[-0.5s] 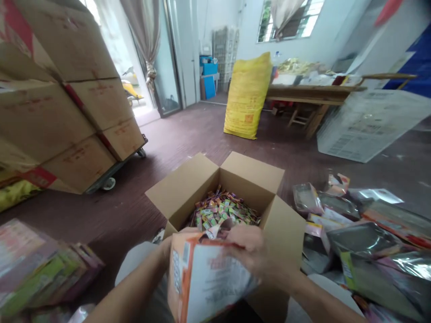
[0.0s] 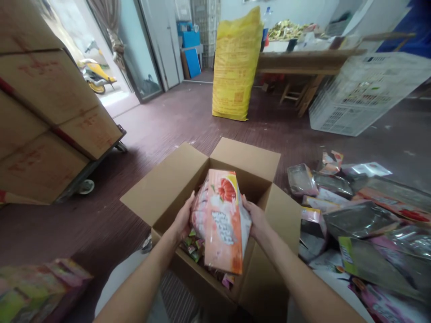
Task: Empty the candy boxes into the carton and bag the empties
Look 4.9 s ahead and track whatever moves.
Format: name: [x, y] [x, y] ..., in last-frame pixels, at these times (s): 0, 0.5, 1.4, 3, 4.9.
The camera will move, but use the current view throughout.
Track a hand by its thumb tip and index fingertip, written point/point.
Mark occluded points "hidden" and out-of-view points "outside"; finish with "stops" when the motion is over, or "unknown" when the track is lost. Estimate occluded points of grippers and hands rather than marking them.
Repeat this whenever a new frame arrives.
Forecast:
orange candy box: [220, 220] [216, 216] [209, 198] hidden hidden
left hand: [195, 194]/[207, 199] [190, 192]/[197, 194] [184, 192]/[194, 194] outside outside

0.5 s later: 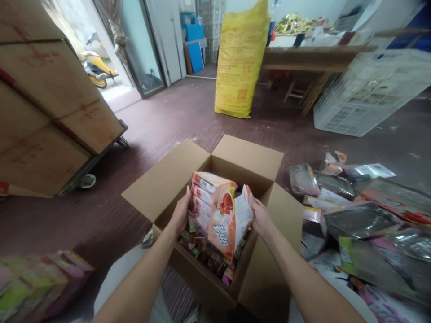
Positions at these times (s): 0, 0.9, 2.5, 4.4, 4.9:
orange candy box: [217, 214] [210, 195] hidden hidden hidden
left hand: [191, 189]/[198, 191] [185, 189]/[194, 191] outside outside outside
right hand: [246, 195]/[245, 198] [242, 194]/[234, 196] unknown

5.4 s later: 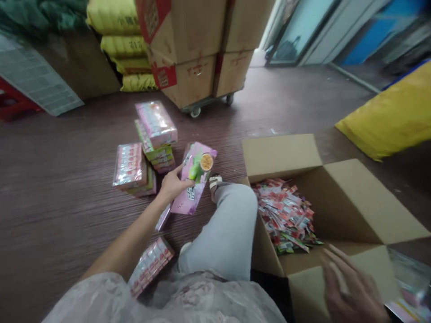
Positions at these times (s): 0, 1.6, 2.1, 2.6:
purple candy box: [189, 179] [327, 215] [316, 200] [346, 206]
left hand: [194, 183]/[188, 167] [320, 173]/[327, 190] [306, 175]/[306, 182] unknown

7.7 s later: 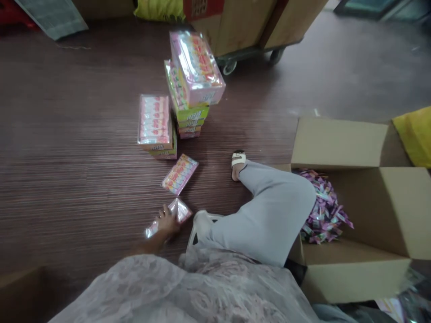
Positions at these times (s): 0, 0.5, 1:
orange candy box: [168, 218] [173, 220] [199, 197]
left hand: [180, 227]/[175, 204] [175, 222]/[171, 206] [200, 202]/[196, 175]

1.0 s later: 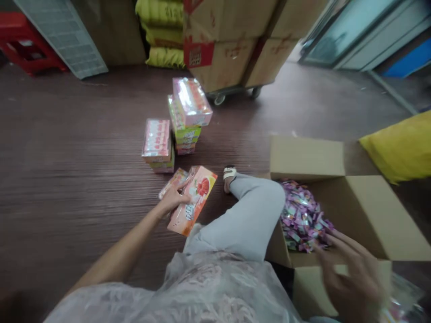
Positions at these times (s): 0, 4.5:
orange candy box: [192, 200] [379, 216]
left hand: [192, 203]/[190, 182] [356, 178]/[351, 180]
right hand: [307, 242]/[316, 233] [418, 250]/outside

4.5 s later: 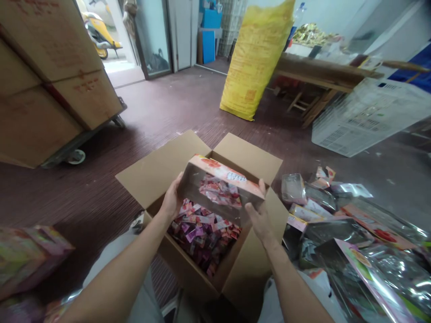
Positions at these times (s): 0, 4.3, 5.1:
orange candy box: [221, 188] [408, 284] [408, 284]
pink and yellow candy box: hidden [207, 272] [231, 238]
left hand: [183, 176]/[190, 174] [212, 254]/[217, 247] [217, 196]/[224, 200]
right hand: [248, 199]/[264, 179] [213, 289]/[216, 281] unknown

